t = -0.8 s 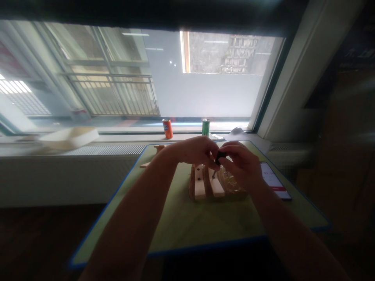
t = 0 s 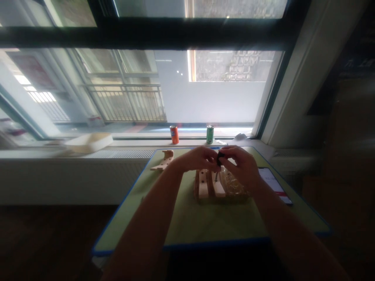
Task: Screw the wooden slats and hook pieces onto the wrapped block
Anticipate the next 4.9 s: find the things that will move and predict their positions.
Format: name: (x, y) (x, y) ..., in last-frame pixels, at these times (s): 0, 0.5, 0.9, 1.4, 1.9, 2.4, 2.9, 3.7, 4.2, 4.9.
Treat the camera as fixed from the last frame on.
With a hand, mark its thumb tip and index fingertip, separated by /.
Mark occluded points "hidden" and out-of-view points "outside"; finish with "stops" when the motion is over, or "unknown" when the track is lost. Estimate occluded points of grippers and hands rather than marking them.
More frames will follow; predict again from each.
right hand: (222, 161)/(221, 153) (219, 156)/(219, 153) (218, 153)/(223, 154) (212, 159)/(220, 155) (213, 161)/(225, 155) (212, 161)/(230, 161) (211, 165)/(229, 162) (209, 164)/(225, 159) (211, 163)/(222, 157) (206, 162)/(218, 160)

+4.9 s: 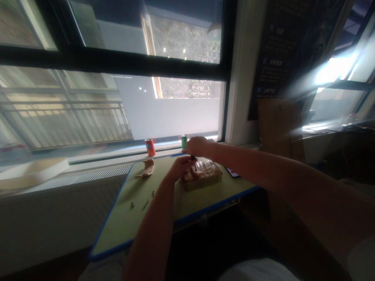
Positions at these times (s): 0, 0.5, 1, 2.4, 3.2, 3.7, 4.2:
black-handled screwdriver: (193, 158) (193, 157) (194, 159) (195, 158) (212, 148) (216, 175) (219, 172)
left hand: (196, 163)/(197, 161) (195, 162)/(198, 160) (197, 163)/(198, 160) (197, 162)/(198, 159) (192, 158)/(196, 159) (193, 161)/(197, 165) (188, 162)/(186, 161)
right hand: (186, 154)/(194, 153) (190, 157)/(198, 155) (189, 156)/(198, 155) (194, 158)/(197, 156) (212, 143)/(207, 155) (224, 164)/(218, 173) (228, 164)/(223, 171)

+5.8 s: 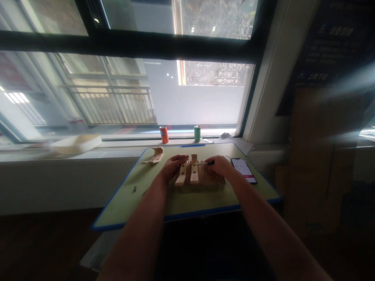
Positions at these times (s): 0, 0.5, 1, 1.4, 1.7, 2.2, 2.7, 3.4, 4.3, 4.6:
black-handled screwdriver: (208, 163) (212, 165) (208, 161) (207, 158) (207, 157) (223, 152) (219, 153) (215, 155) hidden hidden
curved wooden hook piece: (154, 158) (154, 158) (154, 158) (154, 158) (154, 158) (154, 158) (154, 158) (152, 158) (156, 150) (187, 133)
left hand: (186, 160)/(187, 157) (187, 158)/(187, 156) (187, 159)/(188, 157) (188, 159)/(188, 157) (187, 159)/(188, 156) (182, 157)/(183, 155) (172, 157)/(173, 155) (155, 163)/(157, 159) (160, 153)/(157, 149) (185, 146)/(185, 141)
right hand: (207, 166)/(206, 161) (210, 167)/(208, 165) (207, 163)/(208, 163) (206, 164)/(209, 160) (206, 162)/(209, 159) (211, 156)/(212, 155) (216, 157)/(217, 155) (214, 159)/(214, 157) unknown

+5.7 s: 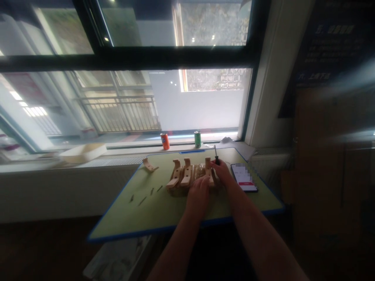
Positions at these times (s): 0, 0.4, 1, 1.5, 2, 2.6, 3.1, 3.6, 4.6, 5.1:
black-handled screwdriver: (217, 158) (216, 159) (217, 158) (216, 157) (218, 158) hidden hidden hidden (219, 133) (215, 144)
small dark screw: (160, 188) (160, 188) (160, 188) (160, 188) (160, 188) (160, 188) (160, 188) (172, 175) (200, 142) hidden
left hand: (208, 185)/(210, 177) (208, 184)/(211, 176) (209, 184)/(212, 177) (210, 184)/(212, 176) (208, 186)/(210, 177) (153, 185)/(151, 180) (159, 188)/(159, 189) (162, 185)/(164, 187) (197, 144)/(200, 142) (203, 153)/(206, 155)

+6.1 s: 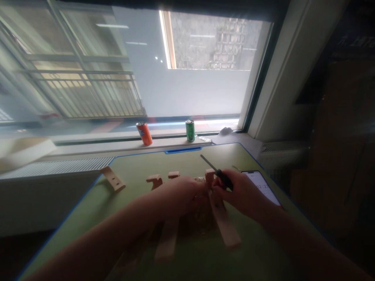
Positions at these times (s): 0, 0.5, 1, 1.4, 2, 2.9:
black-handled screwdriver: (219, 173) (216, 177) (216, 174) (215, 173) (220, 172) (225, 167)
curved wooden hook piece: (220, 211) (217, 210) (221, 212) (221, 210) (222, 212) (228, 203)
left hand: (205, 199)/(208, 198) (207, 197)/(214, 195) (211, 198)/(209, 197) (210, 200)/(208, 199) (211, 200)/(209, 200) (205, 191)/(214, 183)
right hand: (217, 188)/(217, 187) (217, 189)/(216, 188) (215, 192)/(215, 188) (213, 188)/(213, 184) (215, 187)/(217, 187) (220, 177)/(221, 179)

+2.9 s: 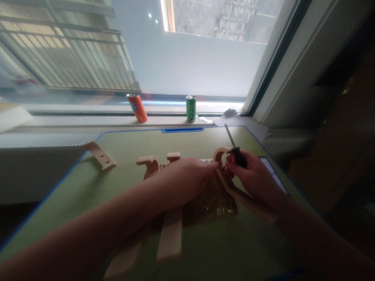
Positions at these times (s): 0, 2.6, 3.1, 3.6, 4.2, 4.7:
black-handled screwdriver: (236, 150) (228, 153) (225, 155) (229, 154) (229, 155) (224, 151)
curved wooden hook piece: (234, 190) (229, 197) (230, 193) (231, 194) (226, 196) (225, 187)
right hand: (228, 162)/(229, 164) (218, 168)/(225, 167) (218, 171)/(224, 168) (220, 171)/(227, 169) (220, 169)/(227, 170) (216, 166)/(223, 166)

